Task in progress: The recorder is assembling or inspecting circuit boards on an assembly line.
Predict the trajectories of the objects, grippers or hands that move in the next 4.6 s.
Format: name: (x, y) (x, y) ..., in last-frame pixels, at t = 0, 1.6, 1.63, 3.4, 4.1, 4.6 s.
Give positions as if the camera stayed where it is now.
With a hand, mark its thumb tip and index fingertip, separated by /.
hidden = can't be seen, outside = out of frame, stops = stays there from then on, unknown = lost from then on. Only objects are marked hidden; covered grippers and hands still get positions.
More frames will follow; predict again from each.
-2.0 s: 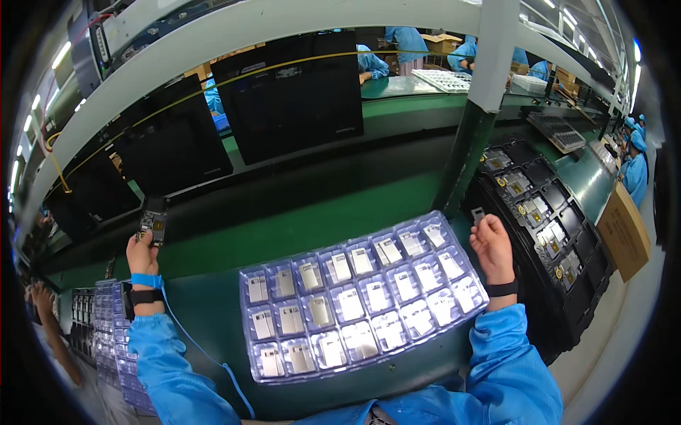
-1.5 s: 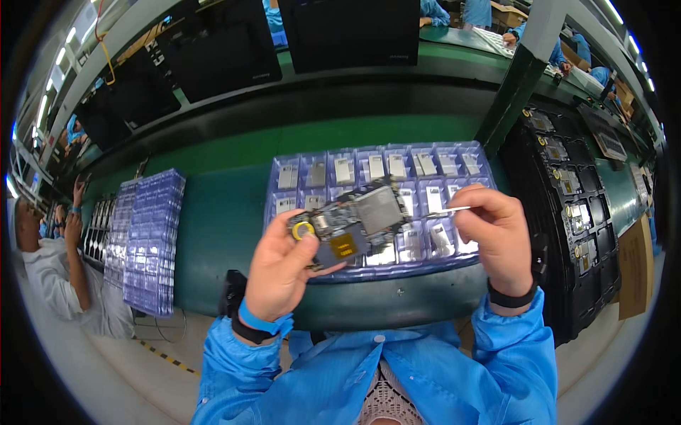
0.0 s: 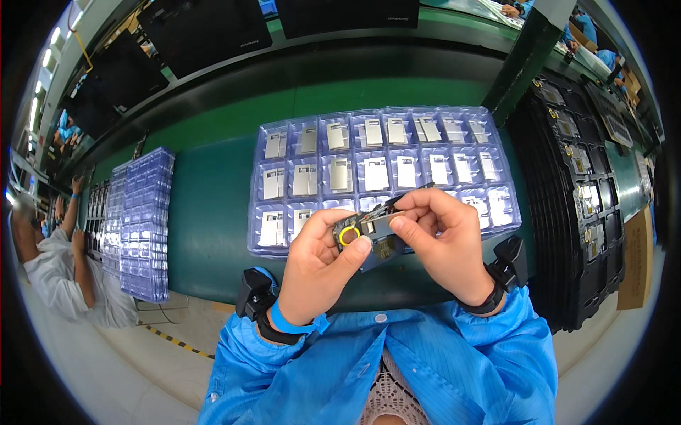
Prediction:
circuit board with yellow ring: (380, 229) (382, 236) (382, 235) (394, 214) (600, 278) (583, 283)
small metal shield cover: (380, 224) (378, 235) (379, 235) (387, 206) (599, 272) (586, 273)
left hand: (365, 241)/(357, 218) (361, 238)/(351, 226) (361, 237)/(351, 225) (369, 217)/(361, 199) (225, 182)/(221, 160) (230, 181)/(227, 157)
right hand: (398, 222)/(402, 209) (394, 230)/(408, 214) (393, 229)/(407, 212) (447, 216)/(440, 195) (621, 275)/(620, 267) (597, 278)/(603, 270)

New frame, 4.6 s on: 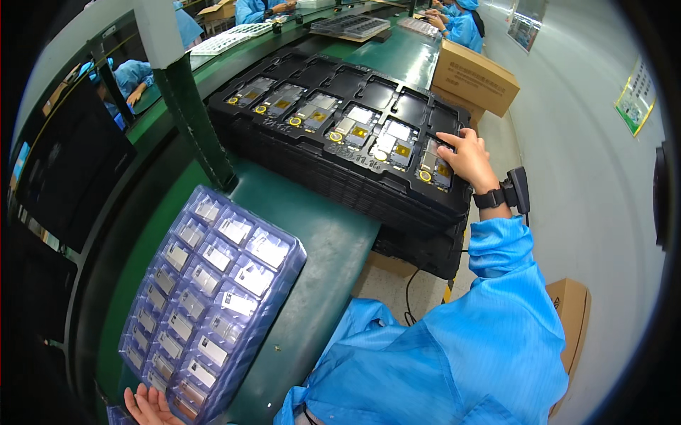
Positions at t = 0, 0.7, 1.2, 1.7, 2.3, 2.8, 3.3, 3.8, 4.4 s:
circuit board with yellow ring: (95, 395) (95, 395) (95, 395) (92, 370) (85, 363) (99, 395) (163, 408) (173, 404) (173, 400)
small metal shield cover: hidden hidden hidden (187, 246) (175, 221) (179, 266) (200, 357) stops
left hand: (144, 401)/(128, 388) (130, 409)/(124, 402) (107, 373)/(106, 372) (106, 376)/(103, 385) (91, 369)/(92, 369) (134, 402)/(123, 387) (201, 383)/(180, 363) (206, 380)/(186, 358) (206, 379)/(187, 357)
right hand: (443, 151)/(442, 138) (247, 305)/(242, 288) (185, 252)/(183, 239) (201, 248)/(195, 234) (180, 220)/(179, 216) (185, 272)/(183, 263) (201, 344)/(200, 338) (202, 349)/(203, 342) (204, 345)/(205, 340)

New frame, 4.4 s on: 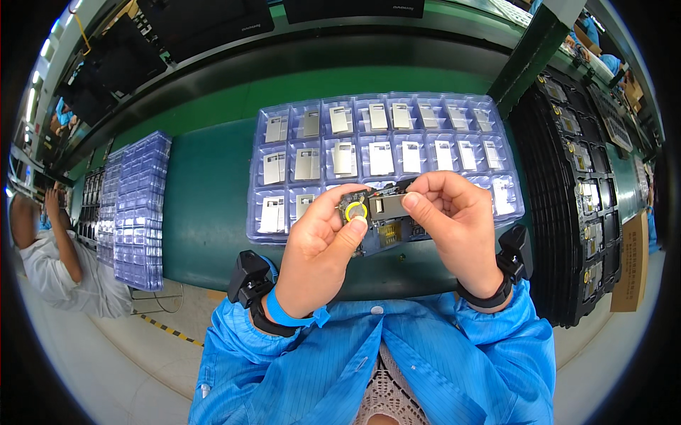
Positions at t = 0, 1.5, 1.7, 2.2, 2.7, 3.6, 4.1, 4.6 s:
circuit board with yellow ring: (385, 216) (399, 208) (404, 208) (424, 207) (415, 213) (414, 209) (544, 213) (624, 258)
small metal shield cover: (388, 206) (385, 210) (386, 210) (394, 211) (390, 214) (389, 210) (463, 202) (619, 252)
left hand: (363, 222)/(365, 187) (368, 219)/(359, 197) (369, 220)/(359, 197) (370, 216)/(362, 195) (372, 214)/(366, 196) (372, 218)/(361, 192) (355, 201)/(338, 161) (289, 179)/(282, 155)
right hand: (409, 198)/(410, 197) (403, 210)/(416, 198) (405, 211)/(418, 198) (420, 200)/(442, 174) (406, 208)/(418, 193) (402, 213)/(413, 190) (509, 221)/(509, 192) (641, 260)/(639, 257)

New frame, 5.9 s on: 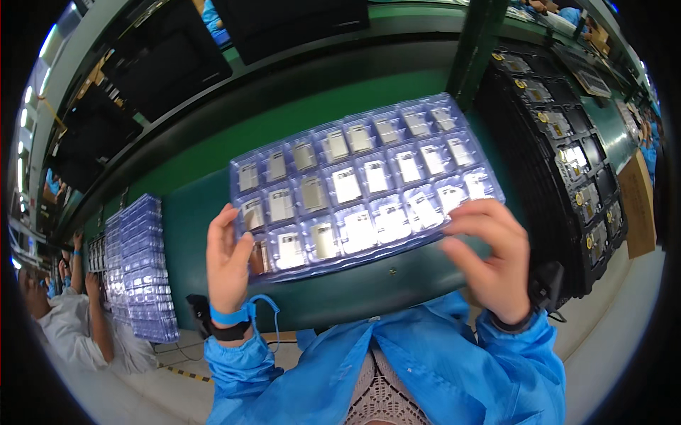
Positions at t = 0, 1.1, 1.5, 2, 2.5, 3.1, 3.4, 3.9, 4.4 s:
circuit board with yellow ring: (124, 199) (124, 199) (124, 199) (124, 199) (124, 199) (124, 199) (124, 199) (124, 199) (152, 169)
left hand: (247, 239)/(237, 211) (249, 213)/(252, 206) (218, 217)/(240, 196) (209, 193)/(231, 181) (173, 158)/(163, 160) (166, 199)/(166, 199) (165, 210)/(142, 205) (164, 225)/(142, 218) (161, 169)/(152, 179)
right hand: (446, 247)/(454, 231) (490, 114)/(483, 95) (515, 117)/(511, 109) (495, 124)/(485, 118) (498, 155)/(488, 148) (499, 195)/(494, 188) (503, 201)/(498, 194) (495, 196)/(489, 190) (492, 183)/(486, 179)

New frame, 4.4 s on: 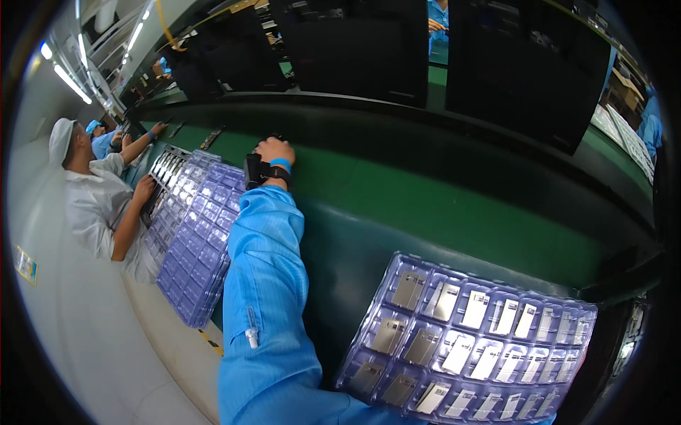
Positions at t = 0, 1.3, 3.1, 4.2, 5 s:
circuit board with yellow ring: (277, 138) (317, 135) (480, 416) (479, 416) (480, 423)
small metal shield cover: hidden (615, 353) (478, 398) (476, 398) (475, 411)
left hand: (285, 142)/(270, 145) (280, 163)/(286, 147) (454, 408)/(469, 377) (457, 408)/(470, 380) (458, 411)/(462, 394)
right hand: (557, 378)/(557, 369) (612, 361)/(615, 348) (493, 399)/(498, 391) (491, 399)/(497, 394) (485, 411)/(501, 408)

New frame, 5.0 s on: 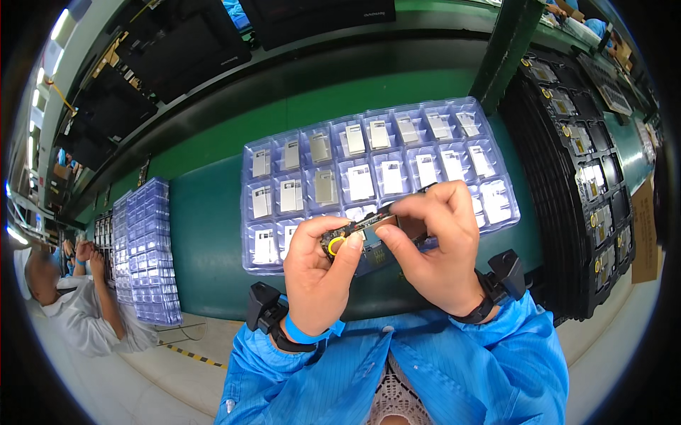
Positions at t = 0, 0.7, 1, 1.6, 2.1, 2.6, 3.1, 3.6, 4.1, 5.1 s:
circuit board with yellow ring: (375, 234) (379, 221) (373, 222) (372, 225) (380, 244) (379, 244) (379, 246) (378, 249) (381, 243) (364, 232)
left hand: (357, 241)/(343, 220) (350, 235)/(337, 220) (349, 234)/(336, 219) (346, 234)/(334, 218) (355, 244)/(345, 229) (355, 243)/(344, 226) (363, 247)/(346, 229) (363, 245)/(348, 233) (360, 240)/(356, 223) (351, 241)/(340, 229)
right hand: (389, 229)/(402, 215) (397, 235)/(397, 214) (395, 235)/(391, 210) (392, 231)/(391, 205) (393, 228)/(403, 210) (395, 240)/(400, 212) (395, 243)/(396, 217) (394, 243)/(399, 220) (398, 223)/(400, 209) (388, 238)/(400, 222)

